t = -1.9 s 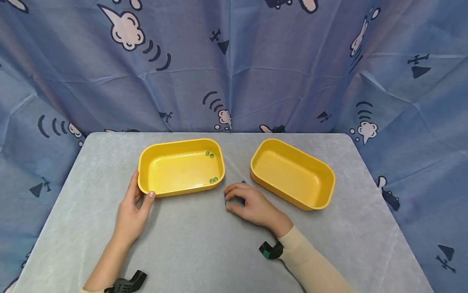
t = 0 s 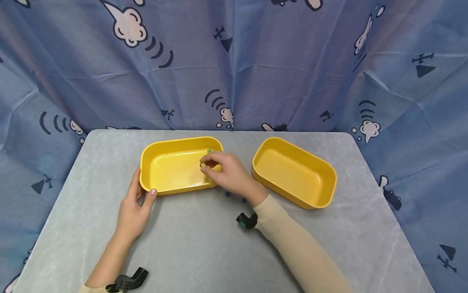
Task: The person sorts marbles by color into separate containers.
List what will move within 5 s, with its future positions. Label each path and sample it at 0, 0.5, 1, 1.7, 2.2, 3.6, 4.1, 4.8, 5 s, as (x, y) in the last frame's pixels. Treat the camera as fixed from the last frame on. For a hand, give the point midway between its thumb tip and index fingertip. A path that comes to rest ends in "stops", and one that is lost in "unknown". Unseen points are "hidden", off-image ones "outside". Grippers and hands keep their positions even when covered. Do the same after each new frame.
green glass marble: (202, 165) (198, 165) (195, 173) (190, 185) (190, 185) hidden hidden hidden hidden
blue glass marble: (227, 194) (227, 194) (227, 194) (227, 194) (227, 194) (229, 194) (230, 194) (237, 192) (244, 186)
left hand: (157, 179) (156, 179) (157, 179) (156, 179) (151, 178) (238, 195) (238, 195) (246, 194) (252, 188)
right hand: (209, 167) (205, 167) (207, 169) (244, 174) (311, 166) (336, 170) stops

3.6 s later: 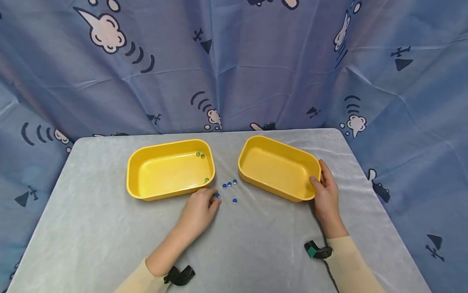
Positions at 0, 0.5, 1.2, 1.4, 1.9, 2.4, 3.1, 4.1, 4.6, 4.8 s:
blue glass marble: (217, 195) (218, 196) (223, 193) (229, 187) (247, 173) (257, 162) hidden hidden (283, 162) (283, 162)
left hand: (227, 196) (228, 196) (234, 194) (240, 189) (257, 174) (268, 163) (268, 161) (255, 180) (248, 198) (246, 198)

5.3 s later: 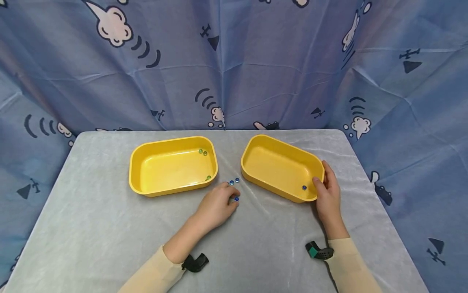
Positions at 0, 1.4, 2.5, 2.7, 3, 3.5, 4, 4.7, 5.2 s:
blue glass marble: (236, 199) (244, 177) (260, 157) (275, 162) (301, 170) stops
left hand: (247, 198) (255, 180) (271, 159) (273, 158) (271, 159) (267, 158) (252, 166) (238, 185) (239, 188)

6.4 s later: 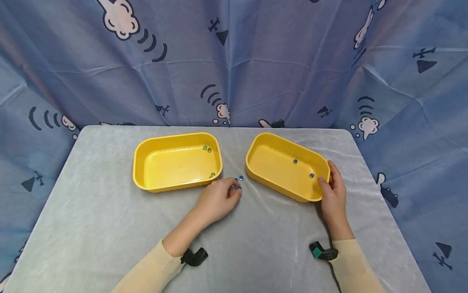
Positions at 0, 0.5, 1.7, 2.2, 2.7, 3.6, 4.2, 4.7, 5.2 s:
blue glass marble: (239, 187) (245, 184) (266, 153) (275, 152) (284, 160) (306, 178) stops
left hand: (248, 189) (257, 184) (275, 156) (283, 154) (282, 155) (277, 159) (266, 183) (251, 184) (246, 180)

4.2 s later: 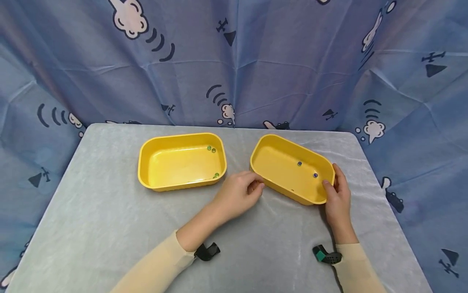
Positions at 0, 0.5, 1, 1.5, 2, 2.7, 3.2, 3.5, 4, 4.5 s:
blue glass marble: hidden hidden (241, 181) (241, 185) (241, 187) (251, 182) (265, 165) (277, 160) (281, 155) (287, 166)
left hand: (271, 185) (255, 185) (250, 181) (251, 186) (251, 186) (259, 184) (273, 169) (284, 162) (290, 157) (293, 160)

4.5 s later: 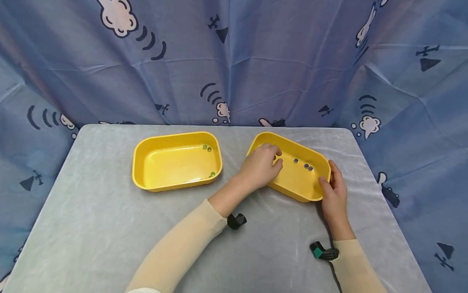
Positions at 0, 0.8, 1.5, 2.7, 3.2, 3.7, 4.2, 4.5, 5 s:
blue glass marble: (286, 168) (306, 194) stops
blue glass marble: (241, 177) (241, 177) (241, 177) (242, 181) (242, 184) (250, 181) (267, 167) (272, 161) (279, 158)
left hand: (289, 158) (274, 155) (255, 178) (252, 183) (252, 185) (261, 183) (276, 169) (282, 162) (288, 158)

